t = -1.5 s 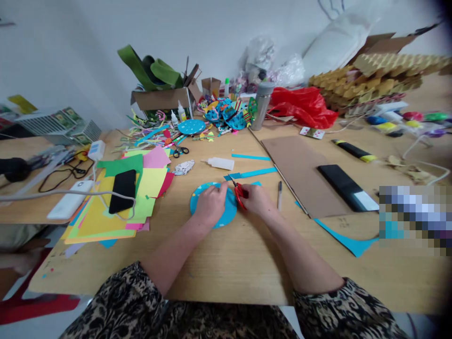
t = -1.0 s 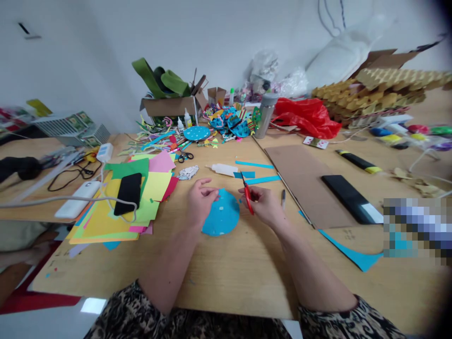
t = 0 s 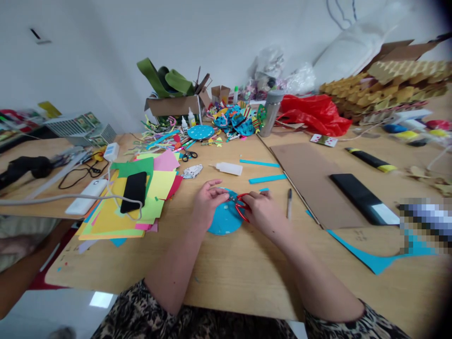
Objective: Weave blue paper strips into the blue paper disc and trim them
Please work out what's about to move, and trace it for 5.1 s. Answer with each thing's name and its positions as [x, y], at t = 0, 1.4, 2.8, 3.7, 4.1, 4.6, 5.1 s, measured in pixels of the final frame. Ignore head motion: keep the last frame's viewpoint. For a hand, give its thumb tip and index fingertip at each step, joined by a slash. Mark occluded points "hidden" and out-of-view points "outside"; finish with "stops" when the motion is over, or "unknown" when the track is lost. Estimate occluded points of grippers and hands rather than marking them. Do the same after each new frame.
red-handled scissors: [241, 204] [249, 197] [409, 240] [261, 224] [264, 227] [266, 230] [269, 235]
blue paper offcut: [232, 195] [237, 195] [377, 246] stops
left hand: [230, 196]/[221, 182] [239, 201]/[230, 190] [248, 206]/[245, 203] [244, 209]/[242, 193] [240, 205]/[241, 193] [247, 215]/[248, 194] [247, 211]/[241, 198]
right hand: [248, 206]/[242, 204] [238, 196]/[238, 193] [395, 239]/[395, 240] [258, 220]/[266, 215] [261, 224]/[267, 219] [261, 228]/[268, 223] [265, 231]/[270, 225]

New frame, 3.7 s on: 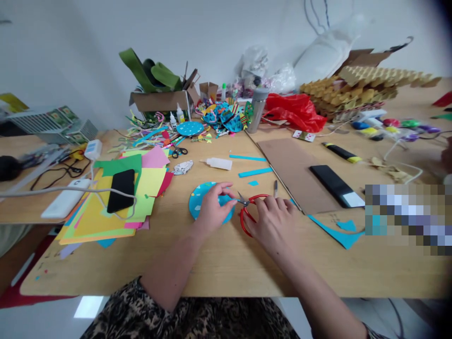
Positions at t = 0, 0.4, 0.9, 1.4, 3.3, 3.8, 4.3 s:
blue woven paper disc: [210, 202] [210, 202] [210, 202] [210, 202] [212, 203] [212, 183] [205, 182]
red-handled scissors: [251, 211] [254, 214] [256, 216] [258, 220] [272, 216] stops
left hand: [235, 201]/[232, 186] [231, 197]/[231, 186] [238, 206]/[238, 187] [238, 202]/[231, 190] [194, 191]/[190, 181] [191, 183]/[187, 174] [179, 179]/[174, 178]
right hand: [248, 210]/[255, 206] [251, 214]/[256, 209] [251, 217]/[257, 212] [254, 220]/[259, 214] [233, 194]/[232, 202] [236, 183]/[234, 182] [237, 174]/[231, 175]

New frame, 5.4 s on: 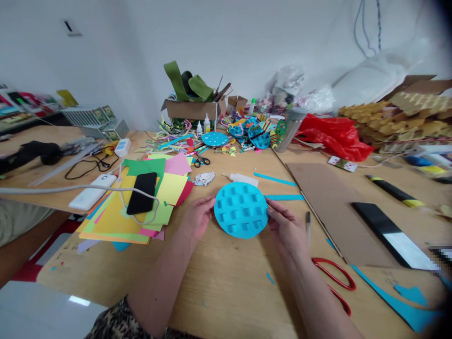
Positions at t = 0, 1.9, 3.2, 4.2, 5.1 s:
blue woven paper disc: [241, 210] [247, 203] [218, 182] [218, 182] [222, 186]
right hand: [267, 208]/[269, 201] [247, 220]/[246, 224] [271, 264]/[285, 283] [269, 249]/[249, 239] outside/[336, 331]

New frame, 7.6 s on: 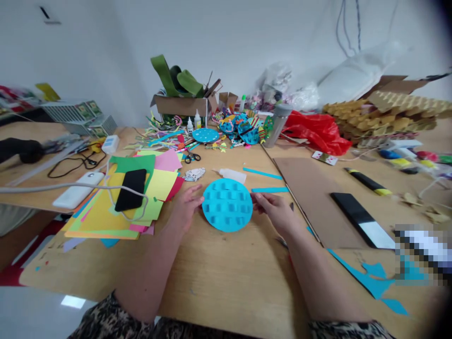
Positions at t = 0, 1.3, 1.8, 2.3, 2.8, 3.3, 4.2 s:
blue woven paper disc: [227, 205] [226, 207] [228, 202] [229, 197] [221, 195] stops
left hand: [207, 198]/[202, 186] [207, 195]/[198, 181] [205, 192]/[199, 182] [199, 191]/[194, 174] [195, 188]/[187, 171] stops
right hand: [253, 192]/[251, 201] [249, 197]/[249, 205] [254, 196]/[254, 205] [260, 215]/[255, 203] [246, 217]/[258, 203] [248, 221]/[240, 214] [247, 221]/[239, 214]

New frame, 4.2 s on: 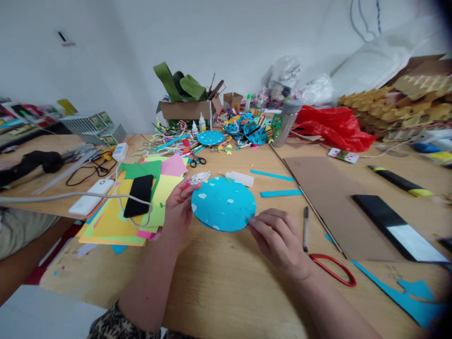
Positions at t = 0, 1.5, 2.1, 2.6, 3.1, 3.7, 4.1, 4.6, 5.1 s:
blue woven paper disc: [223, 204] [236, 217] [237, 230] stops
left hand: [198, 194]/[190, 178] [213, 204]/[207, 187] [214, 220]/[213, 203] [213, 209]/[212, 205] [207, 199]/[203, 214] [208, 196]/[222, 214] [223, 208]/[241, 236] [226, 215]/[240, 241] [219, 209]/[216, 218]
right hand: [255, 229]/[246, 222] [264, 216]/[269, 223] [259, 220]/[261, 221] [274, 211]/[273, 214] unknown

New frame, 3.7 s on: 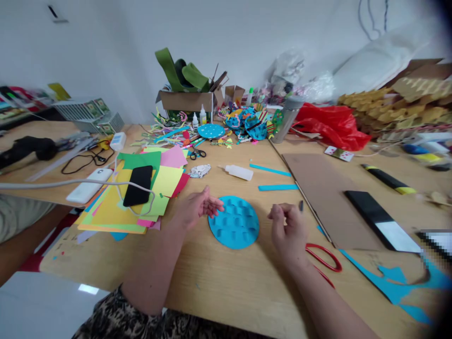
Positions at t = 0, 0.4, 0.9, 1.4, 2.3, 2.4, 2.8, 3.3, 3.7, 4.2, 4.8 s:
blue woven paper disc: [234, 222] [234, 222] [234, 222] [234, 222] [234, 222] [234, 222] [236, 216] [259, 182] [243, 156] [240, 153] [240, 153]
left hand: [210, 187]/[222, 205] [224, 198]/[240, 225] [227, 205]/[239, 229] [221, 200]/[217, 208] unknown
right hand: [274, 208]/[273, 216] [239, 224]/[234, 218] [244, 226]/[236, 221] [281, 207]/[273, 213] [266, 211]/[264, 212] [265, 211]/[263, 212] [260, 208]/[259, 208] [283, 179]/[283, 177] [259, 146]/[258, 148] [257, 150]/[256, 150] [265, 175]/[263, 174]

